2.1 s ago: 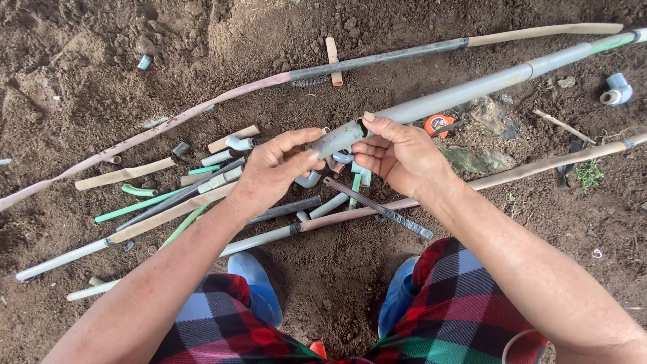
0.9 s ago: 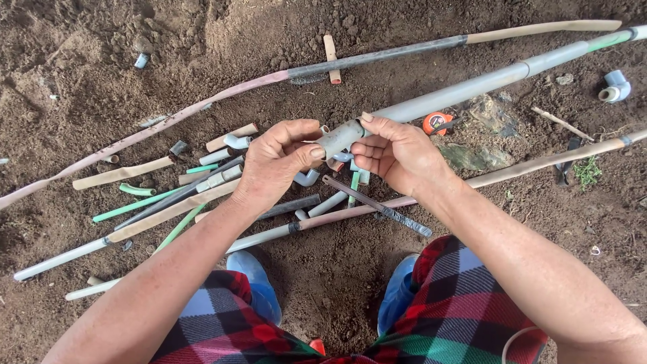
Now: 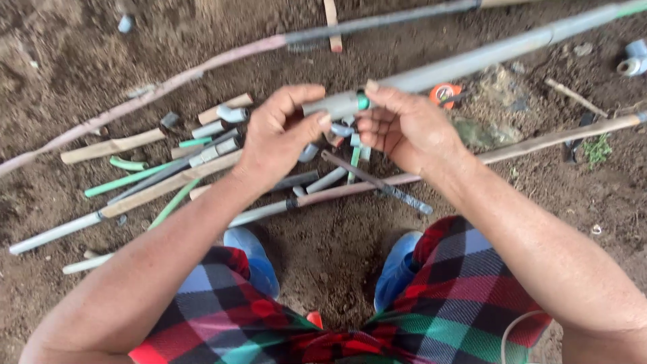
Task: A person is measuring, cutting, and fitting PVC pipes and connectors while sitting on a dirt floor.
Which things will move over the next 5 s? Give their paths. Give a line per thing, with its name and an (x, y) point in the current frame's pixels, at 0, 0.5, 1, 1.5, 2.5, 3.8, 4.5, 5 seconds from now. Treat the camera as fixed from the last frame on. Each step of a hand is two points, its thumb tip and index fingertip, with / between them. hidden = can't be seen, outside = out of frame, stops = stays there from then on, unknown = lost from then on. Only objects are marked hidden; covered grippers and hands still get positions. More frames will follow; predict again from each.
long gray PVC pipe: (511, 48) (465, 67) (448, 79) (483, 53) (476, 35) (493, 39) (498, 50) (495, 49)
short gray pipe sleeve: (332, 107) (318, 139) (300, 127) hidden hidden (272, 145) (311, 136) (271, 129)
short green pipe piece: (362, 101) (349, 109) (319, 122) (284, 134) (315, 170) stops
green pipe piece with black tape: (354, 164) (354, 164) (354, 164) (354, 164) hidden (290, 95) (307, 100) (307, 103)
left hand: (326, 118)/(319, 92) (322, 119)/(321, 99) (310, 134)/(307, 123) (286, 138)/(276, 131) (355, 157)/(348, 156) (282, 99)/(273, 90) (309, 103)/(298, 89) (283, 111)/(257, 90)
right hand: (368, 86)/(365, 104) (370, 85)/(364, 97) (382, 82)/(369, 92) (416, 54)/(402, 57) (403, 52)/(384, 65) (355, 61)/(358, 79) (339, 84)/(342, 94) (339, 85)/(340, 93)

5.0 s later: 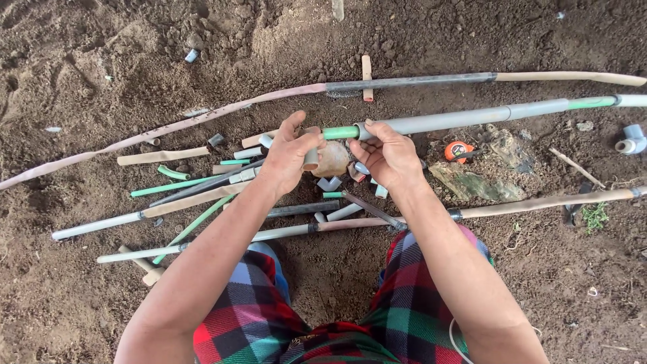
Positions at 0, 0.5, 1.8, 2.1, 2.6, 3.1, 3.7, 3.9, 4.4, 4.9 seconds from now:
long gray PVC pipe: (500, 113) (501, 115) (503, 113) (500, 114) (499, 114) (499, 115) (456, 117) (453, 117) (445, 117) (435, 121)
short gray pipe sleeve: (311, 149) (301, 151) (343, 135) (344, 134) (346, 135) (311, 132) (313, 181) stops
green pipe piece with black tape: (344, 132) (347, 131) hidden hidden hidden (345, 131) (357, 118) (358, 122) (258, 139) (302, 183)
left hand: (322, 136)/(300, 116) (316, 150)/(316, 129) (354, 148)/(349, 126) (355, 147)/(352, 126) (353, 146)/(352, 125) (325, 144)/(326, 125) (339, 144)/(329, 102) (343, 133)/(340, 119) (236, 138)/(237, 134) (248, 145)/(242, 130)
right hand: (370, 122)/(370, 128) (374, 121)/(374, 128) (368, 122)/(370, 132) (366, 124)/(367, 133) (365, 125)/(364, 135) (369, 118)/(368, 130) (377, 114)/(374, 115) (374, 116)/(371, 119) (375, 115)/(374, 116) (381, 118)/(383, 115)

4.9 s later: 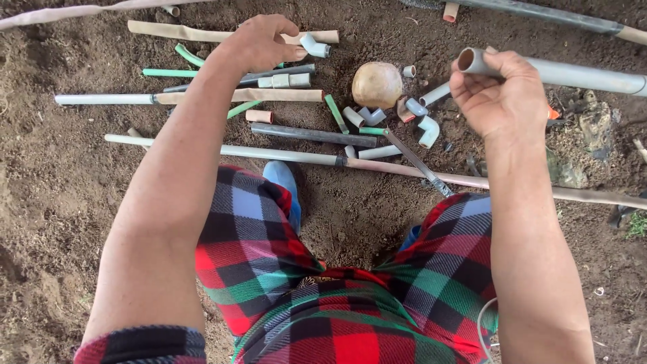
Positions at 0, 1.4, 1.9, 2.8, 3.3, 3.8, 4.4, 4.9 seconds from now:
long gray PVC pipe: (571, 75) (501, 76) (540, 66) (549, 71) (586, 63) (563, 59) (595, 63) (643, 66)
green pipe piece with black tape: (337, 114) (337, 114) (337, 114) (337, 114) (337, 114) (337, 114) (332, 65) (406, 36)
tan pipe with gray extension: (177, 98) (177, 98) (177, 98) (206, 96) (211, 107) (199, 103) stops
left hand: (298, 56)/(293, 33) (281, 109)/(284, 86) (286, 106)/(280, 92) (315, 114)/(307, 94) (313, 126)/(316, 108) (335, 99)/(333, 102) (314, 74)/(312, 66) (357, 42)/(365, 30)
right hand: (492, 55)/(495, 52) (474, 65)/(467, 66) (466, 67)/(462, 67) (474, 70)/(466, 67) (492, 55)/(480, 70) (493, 60)/(490, 67) (494, 56)/(490, 60) (520, 30)/(499, 52)

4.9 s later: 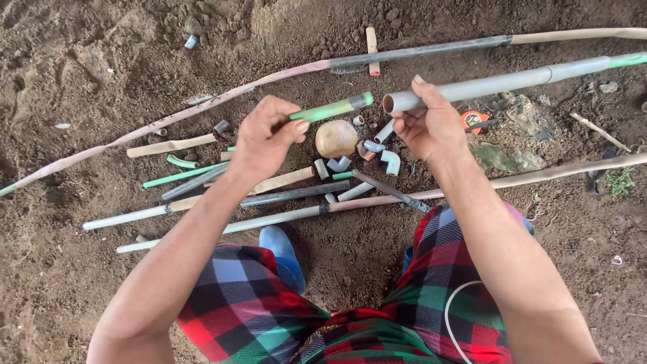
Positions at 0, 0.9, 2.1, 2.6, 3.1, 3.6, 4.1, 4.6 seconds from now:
long gray PVC pipe: (521, 79) (526, 82) (520, 87) (483, 93) (467, 87) (469, 87) (519, 87) (531, 91)
green pipe piece with black tape: (332, 109) (350, 115) (368, 112) (374, 111) (380, 119) (375, 126) (371, 119) (369, 117)
tan pipe with gray extension: (187, 204) (187, 204) (187, 204) (187, 204) (187, 204) (186, 188) (234, 142) (246, 190)
left hand: (297, 123)/(299, 113) (325, 126)/(321, 118) (360, 119)/(354, 106) (303, 124)/(303, 101) (272, 188)/(266, 169) (274, 184)/(267, 169) (266, 136)/(256, 120) (320, 159)/(324, 146)
right hand: (420, 78)/(414, 95) (417, 80)/(412, 98) (402, 94)/(400, 102) (405, 95)/(404, 100) (405, 96)/(408, 104) stops

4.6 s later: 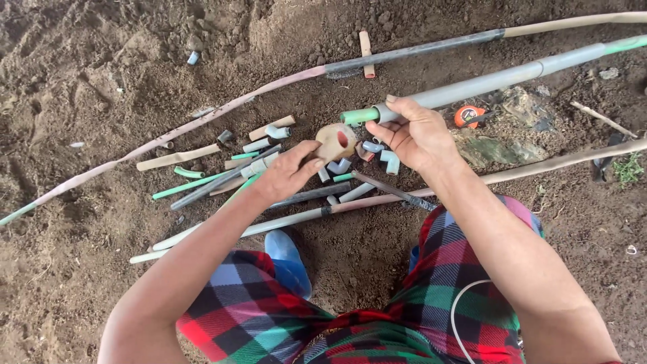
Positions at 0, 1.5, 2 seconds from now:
tan pipe with gray extension: (248, 192) (244, 177) (247, 174)
left hand: (318, 160)/(322, 147) (316, 130)/(309, 130) (320, 130)/(313, 130)

